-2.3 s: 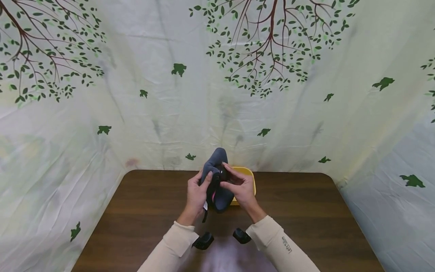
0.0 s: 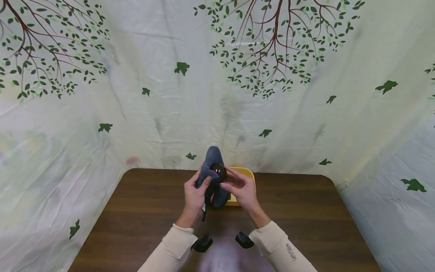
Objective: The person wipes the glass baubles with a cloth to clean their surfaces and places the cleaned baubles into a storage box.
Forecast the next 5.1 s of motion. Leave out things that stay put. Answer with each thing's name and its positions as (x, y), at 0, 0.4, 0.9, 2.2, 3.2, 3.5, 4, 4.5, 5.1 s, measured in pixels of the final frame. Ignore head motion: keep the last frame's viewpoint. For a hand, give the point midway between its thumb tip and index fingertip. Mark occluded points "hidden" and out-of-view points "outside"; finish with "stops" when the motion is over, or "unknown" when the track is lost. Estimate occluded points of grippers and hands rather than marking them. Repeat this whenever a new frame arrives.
red glass bauble: (218, 172) (222, 174) stops
left hand: (204, 170) (208, 174) (211, 176) (214, 176) (211, 171) (213, 174) (208, 172) stops

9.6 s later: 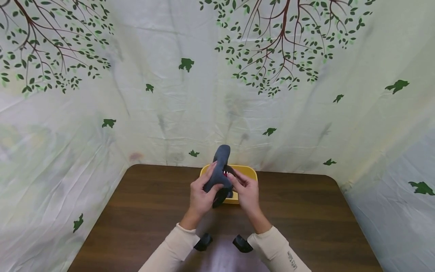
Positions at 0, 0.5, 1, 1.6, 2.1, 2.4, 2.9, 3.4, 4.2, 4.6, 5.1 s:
blue-grey cleaning cloth: (220, 176) (220, 186) (220, 177) (220, 181) (219, 178) (219, 177) (221, 182) (221, 178) (211, 180) (206, 179) (205, 179)
red glass bauble: (228, 174) (224, 177) (229, 174) (228, 174) (227, 176) (223, 181) (227, 175) (231, 174) (236, 183) (240, 186) (238, 188)
left hand: (214, 174) (210, 173) (216, 176) (212, 171) (217, 179) (216, 179) (213, 173) (217, 177) (203, 172) (197, 171) (195, 170)
right hand: (223, 172) (220, 177) (224, 171) (222, 175) (224, 172) (223, 174) (224, 176) (224, 170) (237, 174) (239, 179) (235, 184)

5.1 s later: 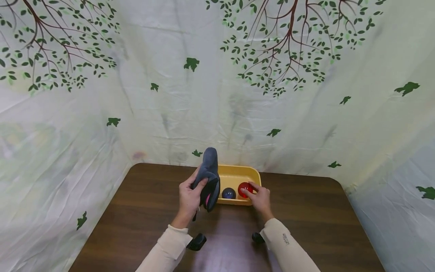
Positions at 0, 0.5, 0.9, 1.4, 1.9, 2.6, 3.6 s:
blue-grey cleaning cloth: (209, 179) (206, 179) (207, 179) (197, 182) (184, 192) (181, 208) (184, 214)
red glass bauble: (245, 190) (244, 191) (240, 190) (227, 178) stops
left hand: (199, 171) (197, 171) (197, 171) (191, 175) (181, 188) (186, 209) (195, 221)
right hand: (238, 185) (237, 187) (240, 186) (244, 185) (252, 185) (260, 182) (256, 183)

